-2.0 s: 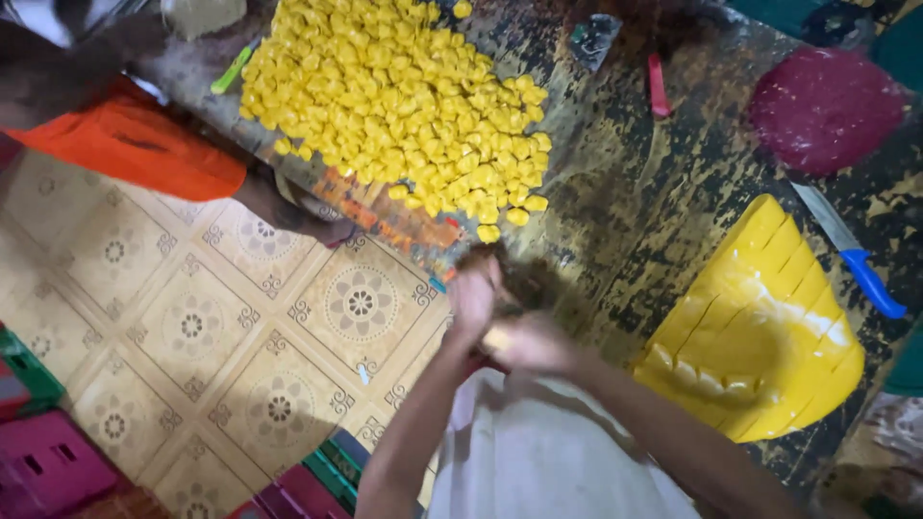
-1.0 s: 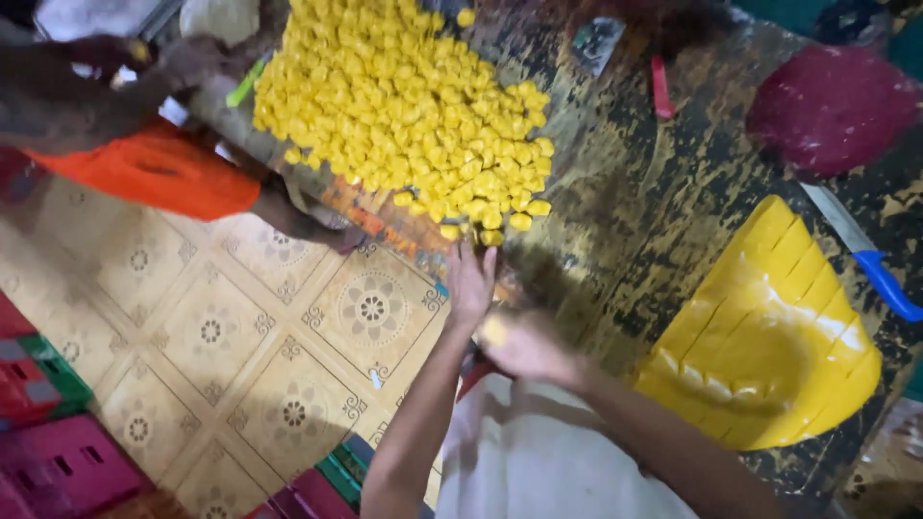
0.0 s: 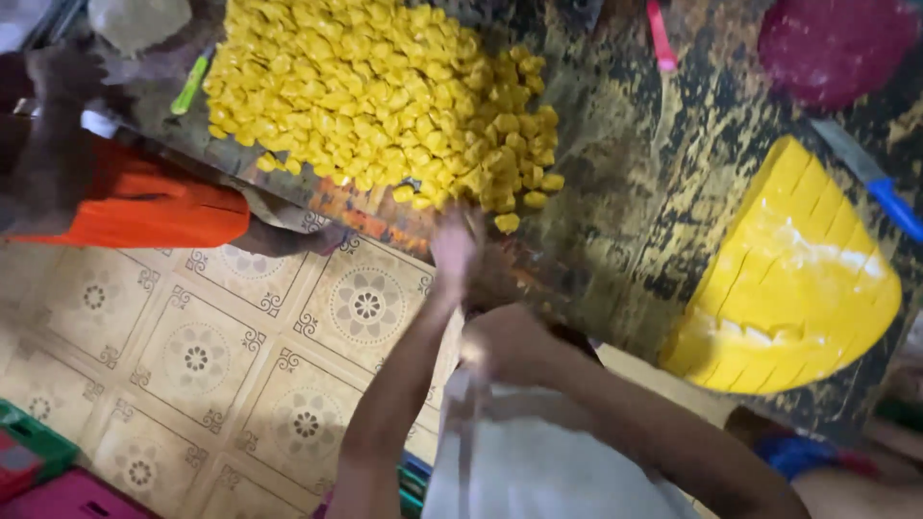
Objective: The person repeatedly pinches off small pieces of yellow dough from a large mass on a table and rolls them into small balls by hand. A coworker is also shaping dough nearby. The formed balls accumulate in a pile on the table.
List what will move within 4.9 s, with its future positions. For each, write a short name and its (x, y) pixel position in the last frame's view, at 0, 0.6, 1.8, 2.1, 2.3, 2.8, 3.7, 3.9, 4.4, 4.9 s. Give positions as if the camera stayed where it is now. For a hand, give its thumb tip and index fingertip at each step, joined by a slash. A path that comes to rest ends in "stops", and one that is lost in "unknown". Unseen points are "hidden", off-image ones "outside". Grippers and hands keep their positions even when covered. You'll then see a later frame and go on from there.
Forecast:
short yellow dough strip: (473, 350) (607, 316) hidden hidden hidden hidden hidden hidden hidden hidden
long yellow dough strip: (730, 245) (730, 245) (698, 271) (679, 289) (671, 292) (655, 321) (657, 279) (654, 276) (670, 272) (678, 270)
left hand: (489, 218)/(463, 221) (617, 318)/(608, 313) (687, 262)/(684, 246) (609, 270)/(603, 258) (621, 299)/(626, 266) (635, 296)/(617, 279) (528, 301)/(511, 267) (524, 309)/(518, 294) (530, 282)/(531, 310) (535, 219)/(513, 204)
right hand: (466, 363)/(478, 347) (654, 310)/(651, 300) (725, 280)/(724, 254) (678, 325)/(723, 301) (686, 311)/(720, 298) (693, 352)/(690, 334) (562, 307)/(560, 279) (553, 323)/(545, 284) (530, 331)/(531, 301) (537, 288)/(546, 272)

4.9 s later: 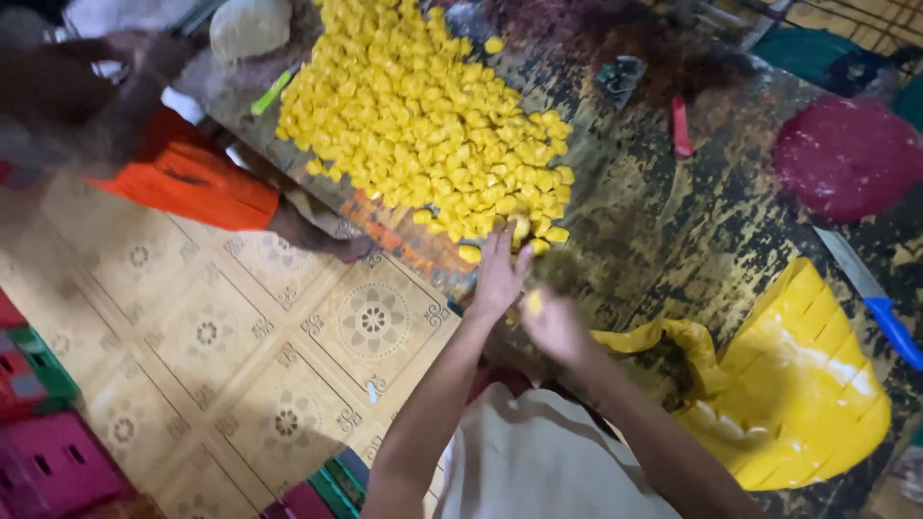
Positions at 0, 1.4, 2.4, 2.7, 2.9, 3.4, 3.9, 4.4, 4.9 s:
long yellow dough strip: (660, 330) (666, 331) (669, 327) (683, 326) (680, 329) (680, 329) stops
left hand: (531, 248)/(515, 230) (539, 302)/(528, 325) (551, 289)/(537, 314) (573, 285)/(560, 253) (555, 306)/(545, 322) (566, 261)/(547, 239) (558, 296)/(547, 321) (560, 320)/(560, 327) (557, 261)/(542, 270)
right hand: (522, 313)/(534, 301) (527, 340)/(537, 333) (544, 338)/(551, 338) (564, 294)/(569, 287) (550, 337)/(559, 307) (553, 320)/(561, 313) (549, 345)/(555, 333) (567, 324)/(561, 302) (548, 338)/(555, 330)

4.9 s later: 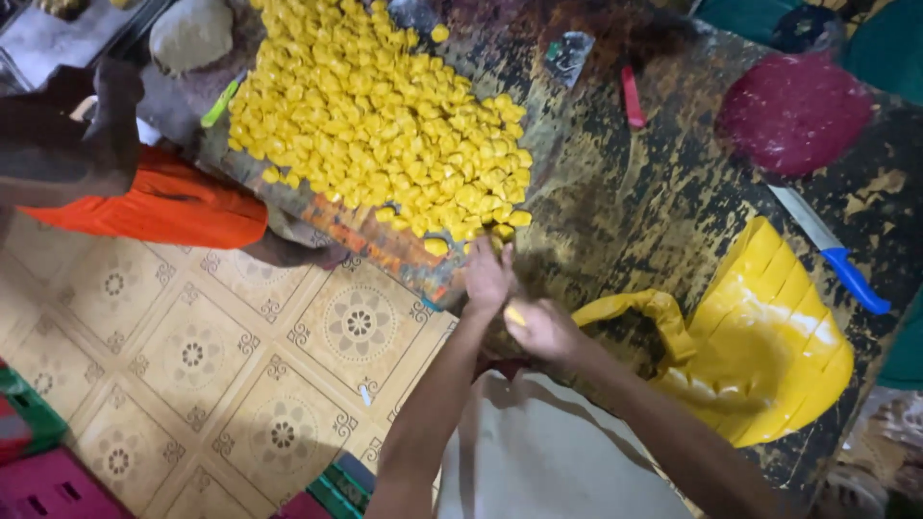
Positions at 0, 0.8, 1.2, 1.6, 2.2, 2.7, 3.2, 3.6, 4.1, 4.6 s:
long yellow dough strip: (632, 301) (644, 301) (644, 297) (655, 301) (644, 296) (650, 298) (662, 311) (648, 308) (607, 341) (611, 339)
left hand: (513, 243)/(500, 253) (514, 237)/(494, 220) (538, 287)/(527, 312) (524, 250)/(508, 225) (520, 245)/(508, 260) (553, 292)/(547, 308) (550, 265)/(538, 239) (597, 320)/(598, 297) (535, 301)/(527, 298) (535, 278)/(524, 298)
right hand: (514, 320)/(520, 312) (515, 308)/(516, 295) (523, 324)/(532, 307) (524, 284)/(522, 286) (517, 328)/(522, 323) (558, 326)/(556, 305) (574, 283)/(572, 267) (624, 338)/(615, 293) (532, 326)/(541, 306) (526, 333)/(533, 324)

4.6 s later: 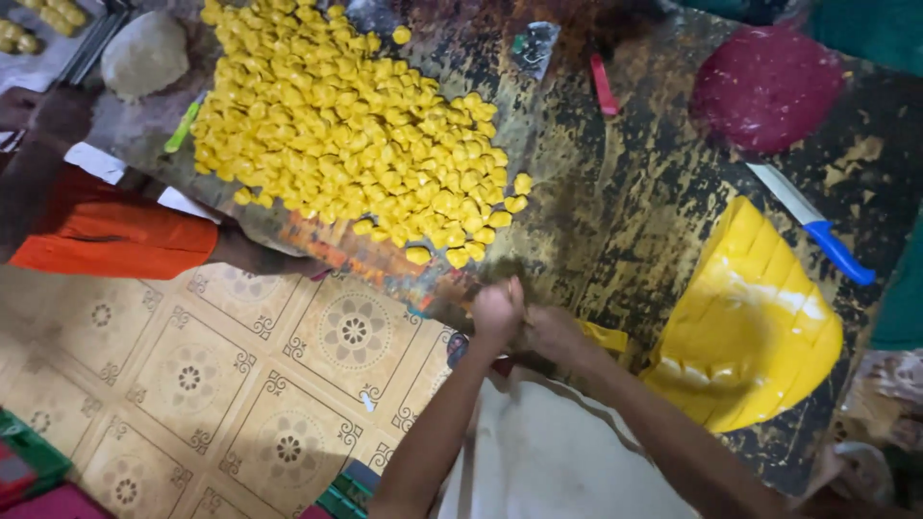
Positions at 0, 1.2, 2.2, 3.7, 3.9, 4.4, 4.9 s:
long yellow dough strip: (600, 337) (529, 309) (577, 341) (557, 322) (536, 320) (552, 288) (524, 309)
left hand: (520, 280)/(511, 301) (520, 252)/(515, 256) (533, 279)/(526, 301) (531, 315)/(529, 316) (534, 297)/(525, 322) (529, 288)/(516, 255) (532, 289)/(521, 315)
right hand: (516, 336)/(522, 327) (523, 325)/(526, 319) (523, 339)/(538, 340) (519, 353)/(523, 309) (520, 344)/(530, 325) (527, 318)/(539, 281) (522, 332)/(539, 336)

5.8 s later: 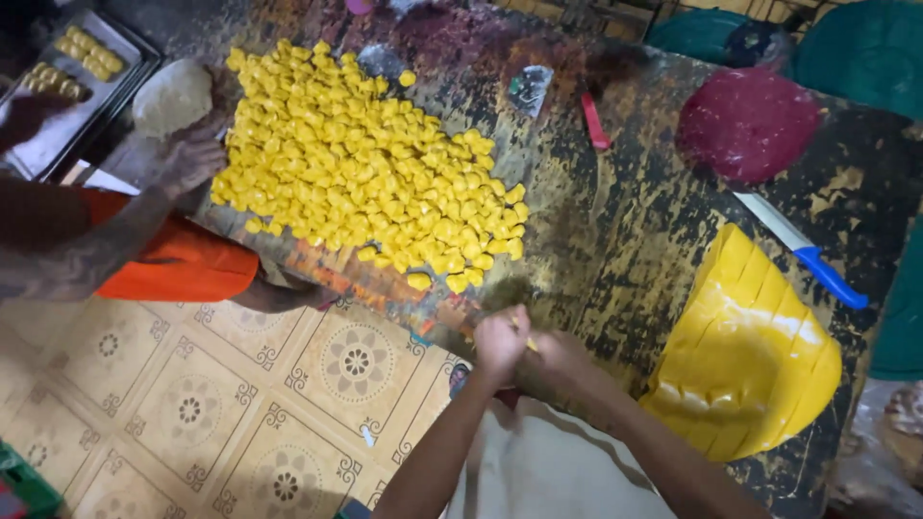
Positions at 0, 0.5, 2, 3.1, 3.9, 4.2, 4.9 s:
long yellow dough strip: (691, 313) (691, 313) (691, 313) (800, 308) (612, 346) (627, 353) (729, 321)
left hand: (528, 304)/(518, 331) (534, 343)/(537, 344) (447, 241)/(425, 209) (753, 267)/(755, 244) (515, 323)/(513, 299) (559, 364)/(567, 328) (563, 383)/(553, 339)
right hand: (519, 358)/(527, 355) (517, 387)/(525, 338) (453, 331)/(457, 339) (771, 296)/(789, 273) (619, 381)/(647, 370) (653, 386)/(675, 368) (657, 342)/(653, 343)

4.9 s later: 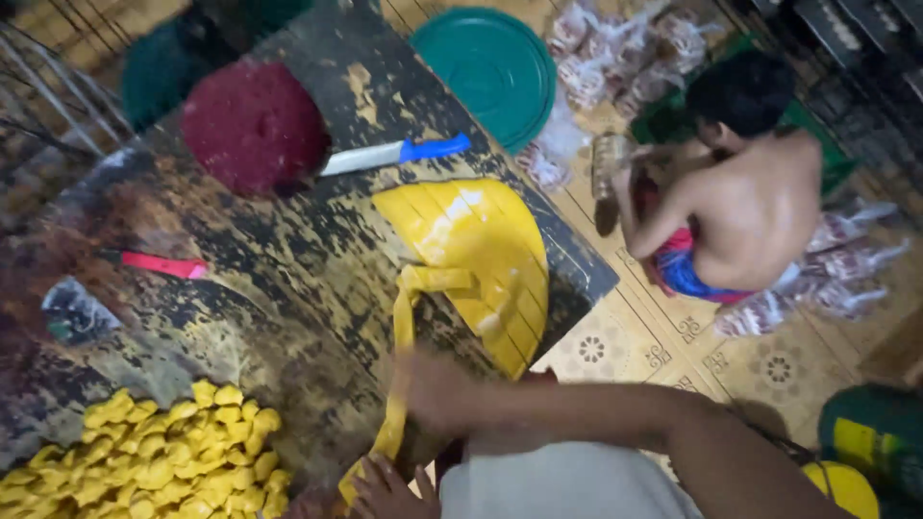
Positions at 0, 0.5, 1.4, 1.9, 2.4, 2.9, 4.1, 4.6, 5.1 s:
long yellow dough strip: (404, 339) (384, 399) (354, 424) (316, 482) (345, 430) outside (340, 451) (345, 434) (364, 429)
left hand: (420, 471)/(373, 459) (334, 474)/(280, 471) (328, 501)/(352, 510) outside (316, 496)/(345, 505) (267, 517)/(292, 516) (241, 517)/(269, 512) outside/(272, 513) (334, 475)/(362, 483)
right hand: (400, 403)/(401, 404) (354, 467)/(336, 429) outside outside/(282, 518) outside/(354, 509) outside outside (348, 496)/(306, 482) (382, 489)/(386, 480)

